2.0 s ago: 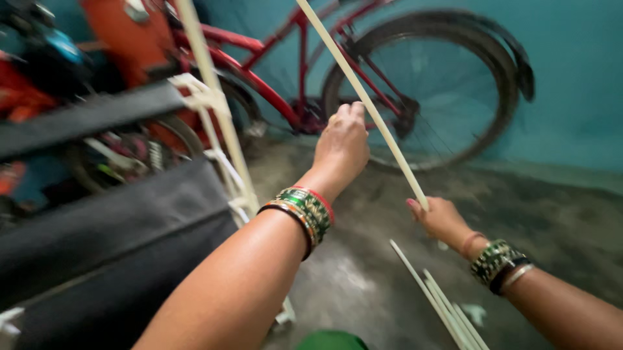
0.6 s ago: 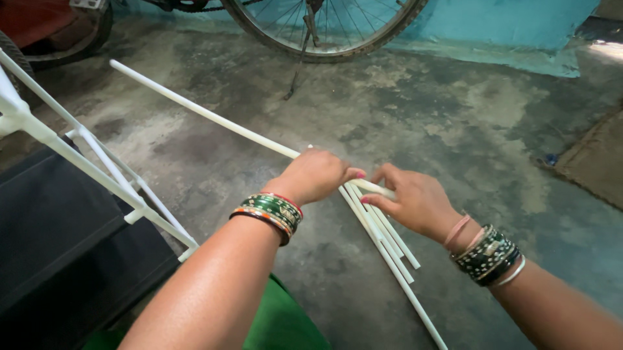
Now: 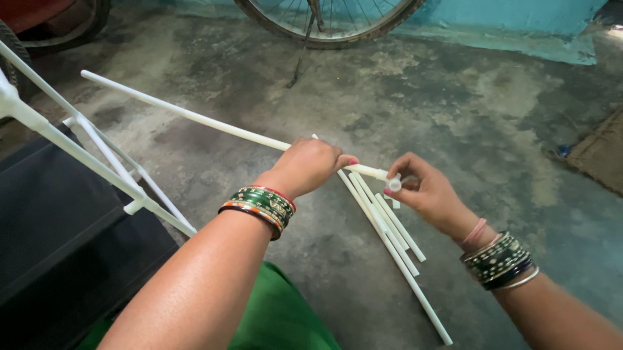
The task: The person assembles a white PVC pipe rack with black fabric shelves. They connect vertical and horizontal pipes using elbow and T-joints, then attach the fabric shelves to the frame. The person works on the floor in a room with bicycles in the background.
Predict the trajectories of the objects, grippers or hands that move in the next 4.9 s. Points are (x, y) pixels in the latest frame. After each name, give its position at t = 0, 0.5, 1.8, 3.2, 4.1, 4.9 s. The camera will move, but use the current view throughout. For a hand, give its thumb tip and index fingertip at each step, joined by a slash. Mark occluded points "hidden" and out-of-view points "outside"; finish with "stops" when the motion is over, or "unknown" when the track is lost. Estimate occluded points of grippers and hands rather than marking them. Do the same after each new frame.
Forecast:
long white PVC pipe: (234, 130) (237, 116) (322, 157) (333, 183) hidden hidden
white plastic corner connector: (391, 181) (387, 200) hidden hidden hidden hidden
left hand: (353, 160)/(334, 167) (357, 172)/(335, 173) (345, 219)/(359, 196) (327, 213)/(340, 197) (90, 46)/outside outside
right hand: (386, 190)/(390, 177) (387, 180)/(370, 188) (380, 221)/(386, 224) (372, 210)/(375, 196) (126, 80)/(98, 0) unknown

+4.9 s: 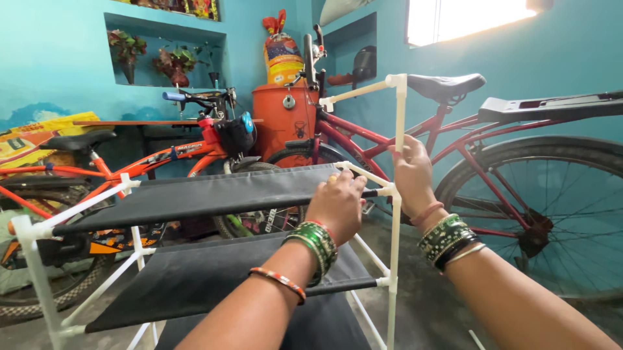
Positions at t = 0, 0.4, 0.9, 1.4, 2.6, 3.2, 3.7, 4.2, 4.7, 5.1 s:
short white PVC pipe: (359, 91) (359, 91) (359, 91) (361, 98) (331, 69) (474, 71) (463, 89) (414, 98) (323, 96) (325, 96)
white plastic corner connector: (327, 102) (327, 102) (327, 102) (326, 111) (233, 76) (383, 89) (519, 101) (416, 109) (253, 109) (256, 108)
white plastic corner connector: (397, 83) (397, 83) (397, 83) (402, 87) (412, 85) (410, 85) (402, 85) stops
left hand: (362, 201)/(361, 181) (375, 197)/(376, 190) (401, 153)/(407, 147) (409, 152)/(407, 156) (407, 167)/(399, 163) (412, 168)/(410, 156) (409, 167)/(397, 161) (408, 171)/(409, 162) (411, 171)/(395, 165) (401, 168)/(406, 163)
right hand: (396, 148)/(399, 134) (400, 160)/(387, 159) (399, 195)/(386, 190) (395, 199)/(388, 192) (398, 203)/(394, 189) (398, 200)/(389, 194) stops

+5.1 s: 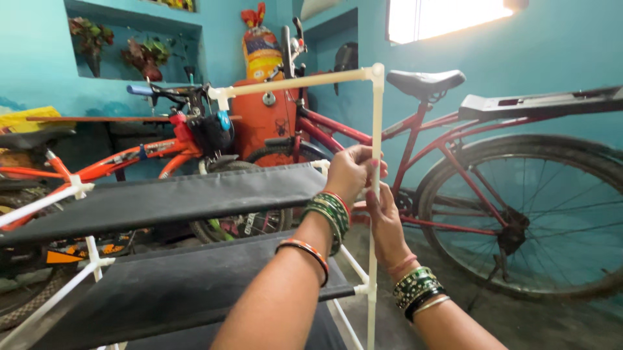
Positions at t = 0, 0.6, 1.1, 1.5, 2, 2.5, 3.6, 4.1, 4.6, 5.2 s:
short white PVC pipe: (297, 83) (288, 81) (281, 76) (283, 84) (289, 85) (248, 80) (508, 312) (511, 348) outside outside
white plastic corner connector: (221, 95) (199, 90) (186, 89) (188, 105) (188, 94) (234, 181) hidden outside outside outside
white plastic corner connector: (375, 74) (377, 80) (371, 75) (375, 72) (382, 74) (384, 83) hidden hidden hidden hidden
left hand: (377, 159)/(382, 154) (376, 160)/(377, 158) (304, 71)/(309, 57) (306, 85)/(306, 78) (308, 83)/(306, 79) (244, 58)/(261, 71) (546, 342)/(527, 331) outside outside outside
right hand: (370, 192)/(363, 184) (366, 195)/(359, 185) (373, 105)/(382, 90) (363, 72)/(361, 69) (369, 74)/(367, 72) (378, 90)/(393, 67) (591, 343)/outside outside outside outside

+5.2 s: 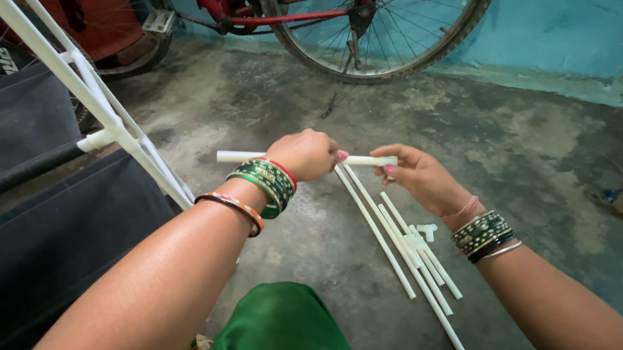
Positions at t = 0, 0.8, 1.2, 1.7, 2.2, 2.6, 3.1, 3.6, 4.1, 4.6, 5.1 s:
short white PVC pipe: (304, 158) (300, 177) (293, 159) (282, 174) (305, 189) (312, 190) (362, 191) (376, 216) hidden hidden hidden
white plastic corner connector: (388, 161) (387, 169) (382, 160) (403, 177) (398, 213) (401, 217) (405, 222) (410, 228) hidden hidden hidden
left hand: (344, 156)/(330, 169) (337, 169)/(325, 187) (329, 161)/(322, 163) (321, 161)/(313, 172) (326, 196)/(333, 196) (336, 203)/(344, 204) (352, 209)/(356, 206) (343, 214)/(350, 211) (307, 178)/(317, 168) (91, 27)/outside outside
right hand: (386, 168)/(373, 156) (375, 177)/(372, 173) (396, 144)/(378, 153) (393, 176)/(394, 168) (394, 219)/(395, 207) (381, 207)/(383, 198) (384, 228)/(385, 217) (392, 245)/(396, 234) (347, 190)/(349, 177) (167, 36)/outside outside

